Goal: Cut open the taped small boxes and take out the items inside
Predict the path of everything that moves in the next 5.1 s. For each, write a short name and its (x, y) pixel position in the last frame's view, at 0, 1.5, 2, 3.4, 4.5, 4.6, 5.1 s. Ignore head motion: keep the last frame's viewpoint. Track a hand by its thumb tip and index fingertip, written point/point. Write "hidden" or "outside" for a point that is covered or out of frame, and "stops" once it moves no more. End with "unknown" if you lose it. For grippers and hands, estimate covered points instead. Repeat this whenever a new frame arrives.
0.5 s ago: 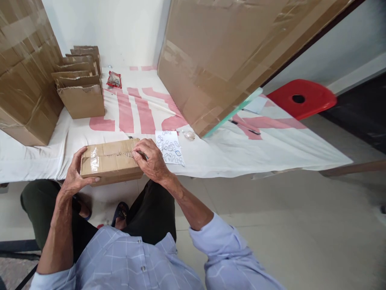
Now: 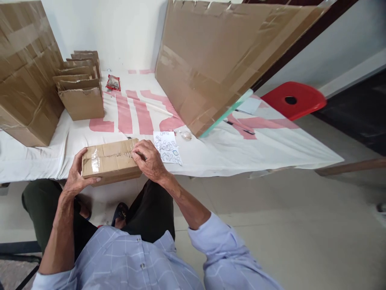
small taped cardboard box: (112, 162) (122, 164) (122, 163) (104, 151) stops
strip of clear tape: hidden (108, 165) (108, 157) (181, 124) (184, 128) (184, 127) hidden
left hand: (101, 179)/(87, 151) (114, 183)/(98, 153) (113, 180)/(99, 152) (96, 166)/(80, 143) stops
right hand: (135, 153)/(134, 158) (106, 162)/(108, 162) (106, 157)/(109, 158) (183, 127)/(184, 127) (185, 133)/(185, 129) (186, 133)/(185, 129) (185, 134)/(184, 138)

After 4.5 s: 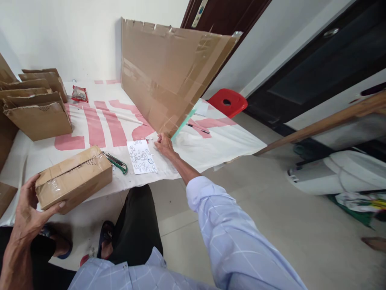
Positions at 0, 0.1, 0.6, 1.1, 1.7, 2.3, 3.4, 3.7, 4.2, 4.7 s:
small taped cardboard box: (74, 179) (74, 179) (75, 179) (77, 179) (83, 180) (84, 181) (82, 187) (81, 187) stops
left hand: (64, 201)/(41, 175) (63, 201)/(40, 175) (63, 199)/(42, 175) (66, 201)/(44, 174) (70, 206)/(48, 177) (73, 213)/(47, 178) (72, 220)/(47, 201) (72, 220)/(48, 203) (68, 218)/(48, 204) (65, 209)/(50, 197)
right hand: (156, 143)/(156, 139) (157, 143)/(156, 139) (156, 143)/(156, 147) (155, 145)/(156, 147) (156, 145)/(159, 146) (152, 143)/(152, 142) (100, 183)/(91, 178) (98, 183)/(89, 179) (100, 184)/(94, 171) (101, 185)/(95, 172)

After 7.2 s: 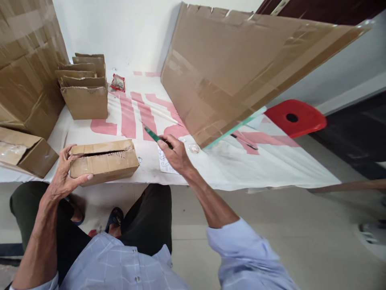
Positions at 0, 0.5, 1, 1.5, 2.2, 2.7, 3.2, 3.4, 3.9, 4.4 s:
small taped cardboard box: (104, 161) (104, 163) (104, 162) (104, 162) (104, 162) (102, 161) (101, 160) (100, 159) (97, 155) (100, 156)
green utility knife: (157, 138) (145, 149) (141, 146) (151, 142) (157, 133) (149, 158) (151, 155) (156, 154) stops
left hand: (92, 175)/(85, 158) (93, 177)/(87, 158) (93, 176)/(87, 157) (93, 175)/(87, 157) (93, 173)/(86, 150) (92, 170)/(86, 153) (91, 169)/(75, 144) (90, 167)/(74, 143) (88, 161)/(73, 144) (84, 168)/(66, 152)
right hand: (157, 143)/(154, 142) (152, 152)/(149, 147) (147, 144)/(140, 143) (160, 137)/(157, 139) (156, 138)/(152, 133) (146, 151)/(143, 150) (145, 157)/(142, 154) (149, 157)/(147, 153) (139, 157)/(137, 159) (144, 155)/(143, 157)

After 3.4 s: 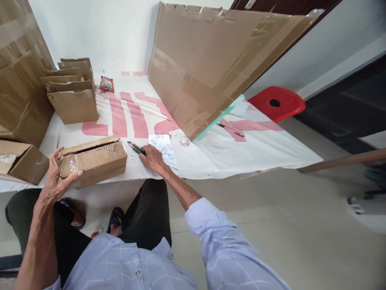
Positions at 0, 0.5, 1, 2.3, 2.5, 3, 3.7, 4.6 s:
small whitish tape scrap: (133, 158) (134, 157) (136, 156) (125, 185) (125, 185) (126, 191) (117, 188) (121, 181)
left hand: (82, 170)/(65, 148) (80, 164)/(65, 149) (76, 171)/(57, 158) (127, 187)/(124, 191) (125, 188)/(124, 192) (126, 192)/(124, 198) (121, 188)/(118, 193) (131, 187)/(124, 184)
right hand: (142, 155)/(140, 151) (132, 156)/(131, 158) (136, 154)/(135, 156) (128, 187)/(131, 186) (130, 185)/(128, 182) (127, 190)/(127, 194) (134, 182)/(137, 190) (134, 187)/(136, 192)

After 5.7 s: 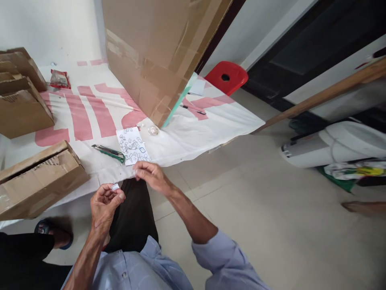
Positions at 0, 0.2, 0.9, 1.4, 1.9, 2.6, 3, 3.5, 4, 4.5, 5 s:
small whitish tape scrap: (115, 187) (120, 191) (123, 190) (117, 196) (118, 190) (121, 185) (120, 184) (119, 189) (123, 182) (136, 132) (136, 132)
left hand: (125, 193)/(116, 191) (128, 197)/(120, 194) (131, 200)/(124, 195) (125, 211)/(120, 199) (124, 211)/(121, 195) (127, 204)/(124, 190) (125, 206)/(123, 191) (125, 207)/(123, 193) (125, 206)/(122, 188) (129, 207)/(128, 195) (128, 206)/(129, 195)
right hand: (134, 170)/(136, 174) (144, 145)/(147, 148) (144, 145)/(145, 143) (147, 144)/(145, 147) (117, 193)/(121, 190) (119, 187)/(125, 188) (122, 187)/(122, 184) (121, 189)/(123, 191) (123, 181)/(126, 184) (133, 134)/(135, 136) (135, 136)/(135, 133)

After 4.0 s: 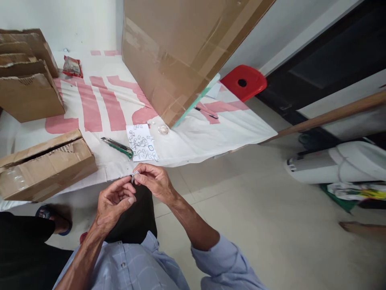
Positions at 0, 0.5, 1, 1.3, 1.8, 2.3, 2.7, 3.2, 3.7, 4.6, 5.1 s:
small whitish tape scrap: (134, 175) (146, 127) (145, 127) (144, 127) (147, 127) hidden hidden hidden hidden (147, 130) (147, 130)
strip of clear tape: hidden hidden hidden hidden hidden hidden hidden hidden hidden (123, 169) (121, 180)
left hand: (134, 199)/(131, 181) (137, 200)/(136, 189) (135, 199)/(136, 189) (131, 206)/(131, 194) (129, 207)/(128, 196) (126, 202)/(126, 192) (123, 200)/(123, 190) (101, 189)/(100, 183) (95, 187)/(95, 181) (121, 176)/(119, 169) (125, 183)/(120, 172)
right hand: (134, 174)/(135, 178) (143, 129)/(144, 131) (143, 132)/(143, 128) (144, 129)/(142, 131) (147, 129)/(145, 131) (146, 126)/(147, 130) (155, 117)/(157, 122) (150, 135)/(147, 134) (146, 123)/(144, 123) (126, 168)/(126, 165) (123, 182)/(123, 182)

